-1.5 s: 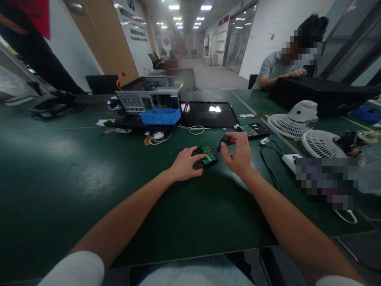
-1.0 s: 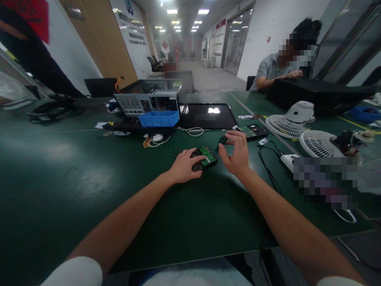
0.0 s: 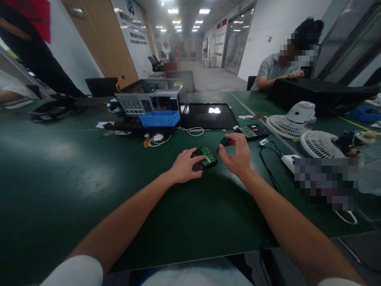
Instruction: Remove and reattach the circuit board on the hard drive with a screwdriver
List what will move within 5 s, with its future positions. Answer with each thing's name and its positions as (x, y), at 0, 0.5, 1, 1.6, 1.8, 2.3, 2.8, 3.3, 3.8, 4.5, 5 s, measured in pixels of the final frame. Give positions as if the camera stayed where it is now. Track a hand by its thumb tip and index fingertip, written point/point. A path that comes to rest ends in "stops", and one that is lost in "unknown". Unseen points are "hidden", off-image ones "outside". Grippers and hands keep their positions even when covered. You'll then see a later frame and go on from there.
green and black handled screwdriver: (222, 144) (221, 143) (221, 143) (224, 141) (239, 134) (245, 137) (251, 140) (230, 147) (229, 144) (222, 143) (222, 143)
right hand: (222, 146)/(225, 136) (221, 145)/(226, 137) (221, 146)/(226, 136) (222, 144)/(229, 134) (236, 140)/(240, 132) (279, 150)/(288, 143) (246, 142)/(252, 136) (230, 139)/(235, 134) (231, 137)/(238, 131) (221, 144)/(227, 135) (222, 145)/(225, 135)

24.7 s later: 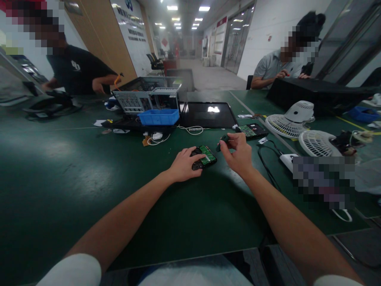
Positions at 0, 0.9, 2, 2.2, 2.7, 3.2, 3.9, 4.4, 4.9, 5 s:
left hand: (201, 171)/(205, 156) (201, 170)/(205, 155) (201, 171)/(205, 156) (201, 170)/(205, 155) (201, 171)/(205, 155) (200, 171)/(205, 156) (171, 141)/(171, 142) (169, 152)/(169, 152) (176, 148)/(176, 149) (185, 148)/(185, 149)
right hand: (220, 143)/(228, 136) (220, 143)/(228, 135) (220, 143)/(228, 136) (220, 144)/(228, 136) (222, 143)/(230, 135) (227, 141)/(235, 133) stops

